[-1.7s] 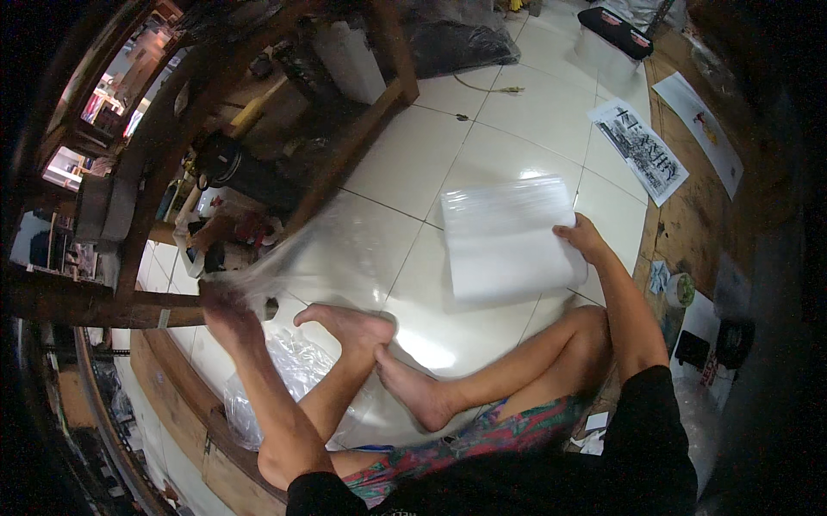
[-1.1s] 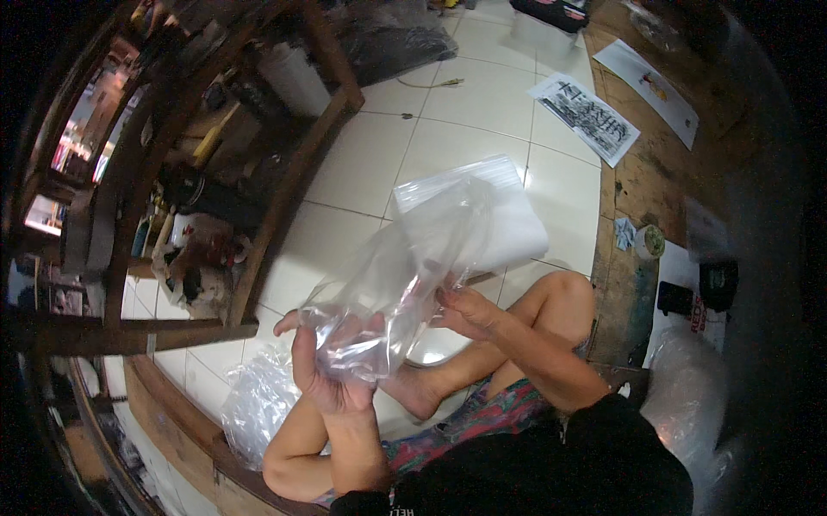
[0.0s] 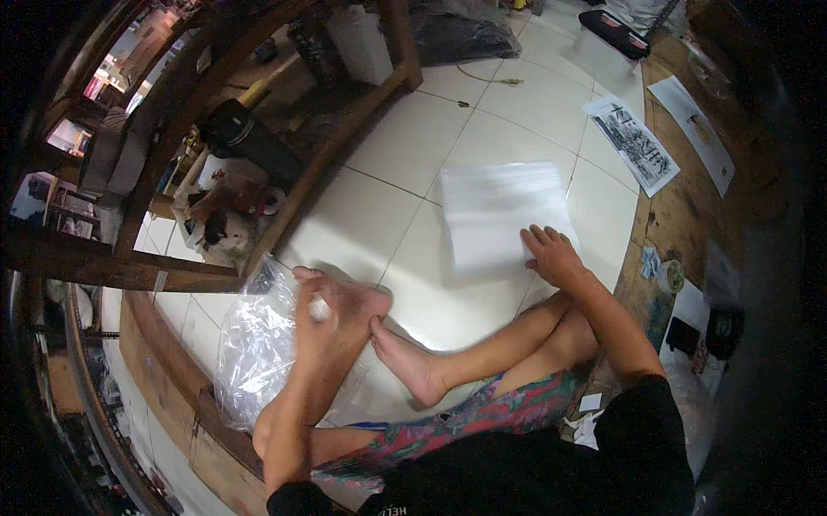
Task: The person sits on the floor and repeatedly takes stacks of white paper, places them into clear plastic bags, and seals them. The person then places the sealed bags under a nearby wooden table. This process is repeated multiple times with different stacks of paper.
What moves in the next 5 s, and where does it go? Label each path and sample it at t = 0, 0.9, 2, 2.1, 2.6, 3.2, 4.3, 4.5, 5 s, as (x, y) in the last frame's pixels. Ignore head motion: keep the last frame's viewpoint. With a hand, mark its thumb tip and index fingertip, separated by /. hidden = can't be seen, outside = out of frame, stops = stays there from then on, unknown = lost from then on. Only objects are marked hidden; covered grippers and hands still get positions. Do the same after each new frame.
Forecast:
stack of translucent white sheets: (504, 217) (503, 213) (500, 200) (502, 196) (507, 231) (489, 238) (458, 274) (423, 275) (426, 272)
left hand: (343, 298)/(326, 276) (460, 264)/(453, 260) (475, 236)/(477, 230) (470, 228)/(472, 223) (532, 295)/(528, 292) (403, 248)/(429, 243) (411, 291)/(410, 274) (390, 282)/(389, 270) (406, 279)/(377, 284)
right hand: (530, 266)/(526, 232) (510, 259)/(493, 233) (514, 232)/(517, 216) (516, 259)/(526, 241) (547, 241)/(537, 245) (531, 250)/(528, 213) (495, 252)/(492, 233) (455, 243)/(454, 238) (456, 254)/(459, 250)

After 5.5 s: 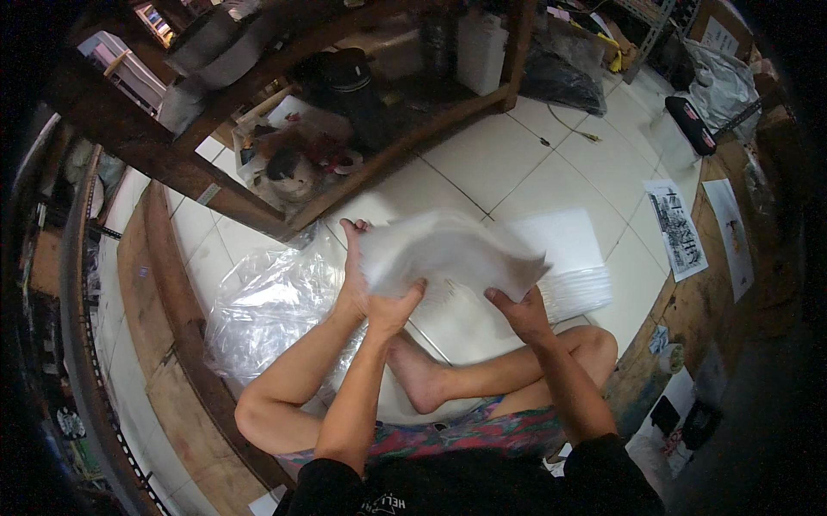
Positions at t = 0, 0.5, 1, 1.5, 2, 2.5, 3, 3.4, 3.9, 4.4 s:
stack of translucent white sheets: (450, 252) (468, 247) (467, 255) (466, 248) (290, 365) (262, 479) (281, 487) (294, 491) (308, 496) (316, 501)
left hand: (427, 286)/(404, 252) (430, 276)/(420, 258) (438, 283)/(408, 252) (437, 276)/(420, 248) (278, 381)/(291, 359) (261, 502)/(264, 498) outside outside outside outside
right hand: (490, 288)/(497, 273) (492, 276)/(495, 270) (480, 285)/(486, 274) (492, 274)/(495, 267) (373, 288)/(370, 256) (245, 454)/(238, 436) (281, 478)/(265, 466) (302, 482)/(285, 471) (301, 473)/(280, 465) (323, 470)/(298, 474)

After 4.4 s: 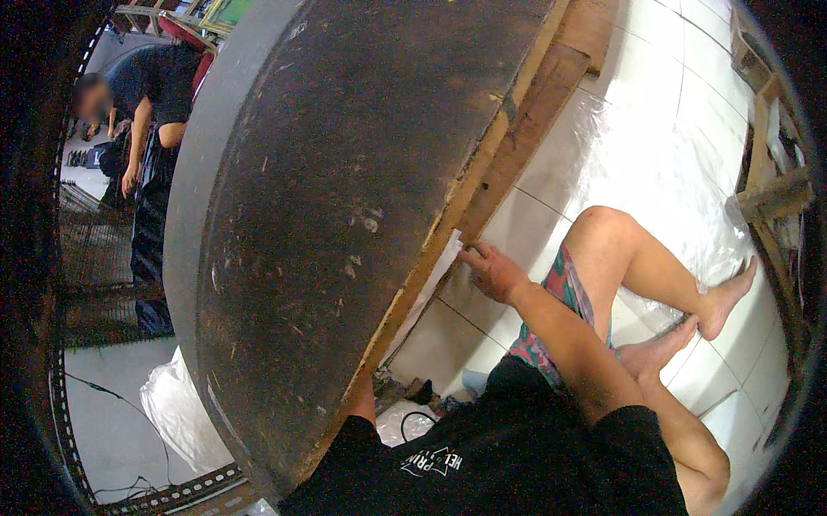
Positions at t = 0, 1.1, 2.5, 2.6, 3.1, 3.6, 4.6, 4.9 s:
stack of translucent white sheets: (430, 284) (420, 266) (446, 234) (446, 234) (446, 234) hidden hidden hidden
stack of translucent white sheets: (733, 426) (733, 426) (733, 426) (728, 490) (714, 475) stops
left hand: (359, 272)/(326, 259) (395, 273)/(387, 256) (654, 190)/(663, 171) (734, 263)/(740, 254) (661, 444)/(696, 438) (660, 439)/(684, 435) (662, 442)/(685, 441) (670, 432)/(686, 433)
right hand: (478, 278)/(460, 252) (485, 278)/(472, 250) (704, 432)/(727, 427) (676, 455)/(707, 441) (656, 460)/(694, 443) (656, 466)/(688, 446) (676, 464)/(695, 451) (675, 459)/(695, 445)

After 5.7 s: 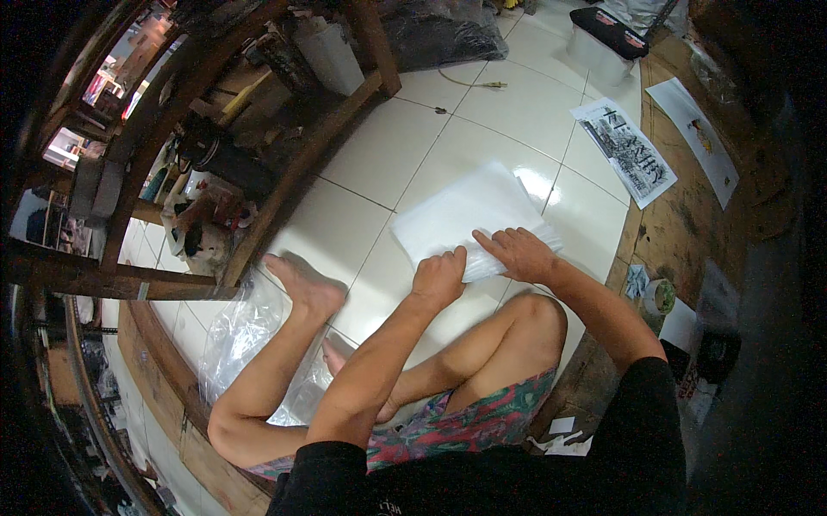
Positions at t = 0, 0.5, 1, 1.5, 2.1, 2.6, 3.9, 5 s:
stack of translucent white sheets: (473, 224) (452, 254) (391, 335) (402, 296) (364, 239) (374, 267) (413, 228) (435, 217)
left hand: (459, 282)/(455, 261) (431, 281)/(425, 241) (212, 374)/(204, 321) (381, 284)/(341, 156) (331, 243)/(332, 199) (298, 290)/(313, 252) (384, 250)/(363, 239) (408, 266)/(382, 243)
right hand: (502, 266)/(479, 232) (486, 257)/(480, 238) (432, 279)/(419, 253) (409, 254)/(401, 230) (472, 206)/(522, 137) (509, 233)/(448, 228) (442, 251)/(451, 243) (450, 248)/(457, 239)

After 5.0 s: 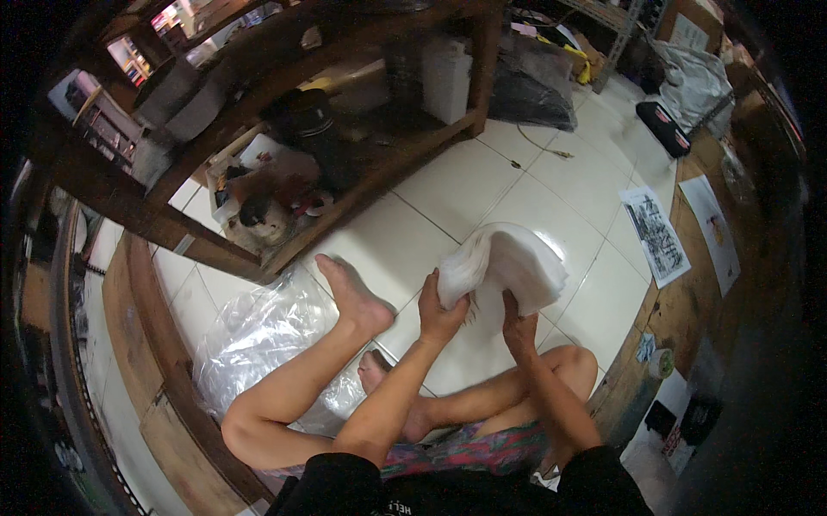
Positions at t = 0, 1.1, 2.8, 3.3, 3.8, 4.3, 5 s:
stack of translucent white sheets: (504, 261) (192, 495) outside (227, 506) stops
left hand: (470, 299)/(449, 271) (231, 491)/(231, 479) outside (245, 495)/(232, 490) (353, 300)/(356, 268) (374, 340)/(387, 325) (367, 339)/(376, 327)
right hand: (508, 291)/(513, 284) (210, 429)/(218, 414) (246, 471)/(245, 466) (285, 417)/(281, 411) (580, 370)/(580, 347) unknown

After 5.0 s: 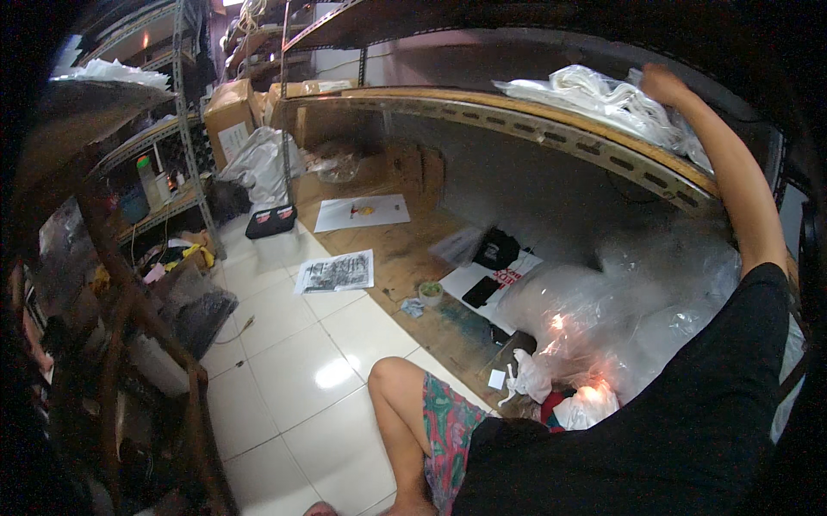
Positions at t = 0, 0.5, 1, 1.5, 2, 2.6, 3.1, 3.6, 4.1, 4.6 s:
plastic-wrapped pack of white sheets: (646, 101) (574, 109) (375, 168) (305, 412) (332, 460) (332, 445) (317, 430) (328, 425) (319, 434) (310, 441)
left hand: outside (335, 515)/(327, 507) (349, 485)/(326, 464) (297, 467)/(292, 461) (315, 485)/(305, 504) (323, 471)/(324, 477) (293, 474)/(288, 479) (332, 475)/(325, 480) (317, 483)/(307, 488) (332, 388)/(332, 403)

